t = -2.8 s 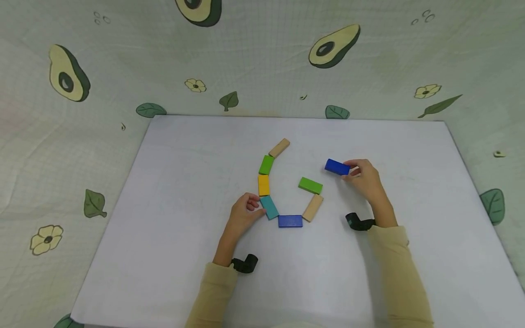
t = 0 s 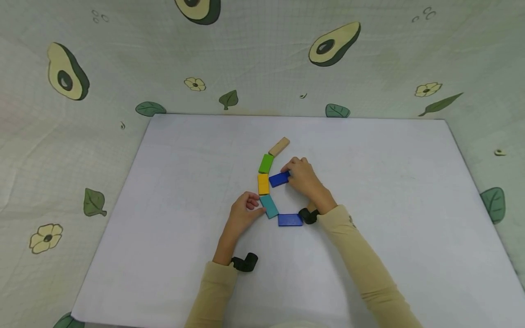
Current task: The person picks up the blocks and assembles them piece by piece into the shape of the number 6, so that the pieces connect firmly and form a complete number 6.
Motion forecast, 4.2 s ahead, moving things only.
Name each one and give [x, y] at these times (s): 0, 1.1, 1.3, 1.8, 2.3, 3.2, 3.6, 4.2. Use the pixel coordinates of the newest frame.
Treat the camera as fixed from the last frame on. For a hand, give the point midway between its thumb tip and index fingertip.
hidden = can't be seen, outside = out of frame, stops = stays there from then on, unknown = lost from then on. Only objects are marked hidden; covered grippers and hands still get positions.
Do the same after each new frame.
right hand: [287, 176] [287, 173] [287, 172] [286, 172] [292, 166] [315, 179] stops

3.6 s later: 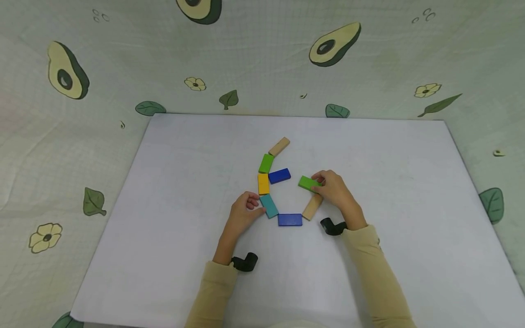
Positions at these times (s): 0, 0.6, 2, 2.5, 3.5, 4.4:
right hand: [316, 184] [315, 182] [308, 178] [307, 178] [315, 178] [324, 203]

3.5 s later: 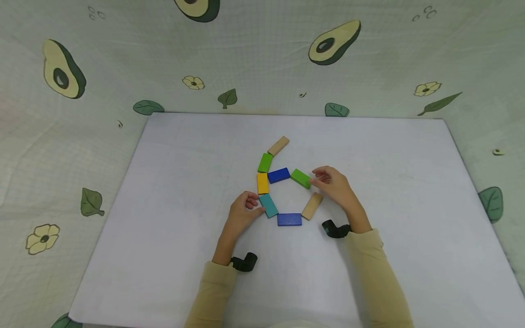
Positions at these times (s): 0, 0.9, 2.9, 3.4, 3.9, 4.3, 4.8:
right hand: [315, 177] [324, 202] [319, 197] [318, 197] [317, 199] [303, 217] [295, 223]

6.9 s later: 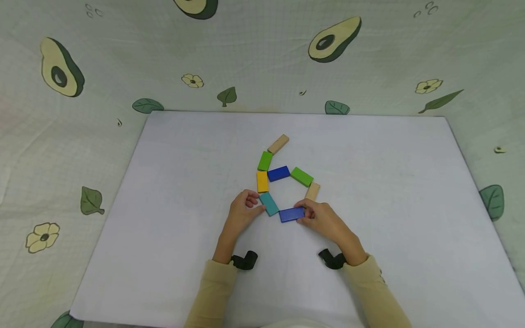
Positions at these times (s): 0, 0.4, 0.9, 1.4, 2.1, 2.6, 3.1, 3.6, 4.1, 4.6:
right hand: [299, 217] [298, 217] [302, 212] [306, 208] [310, 200] [317, 177] [312, 176] stops

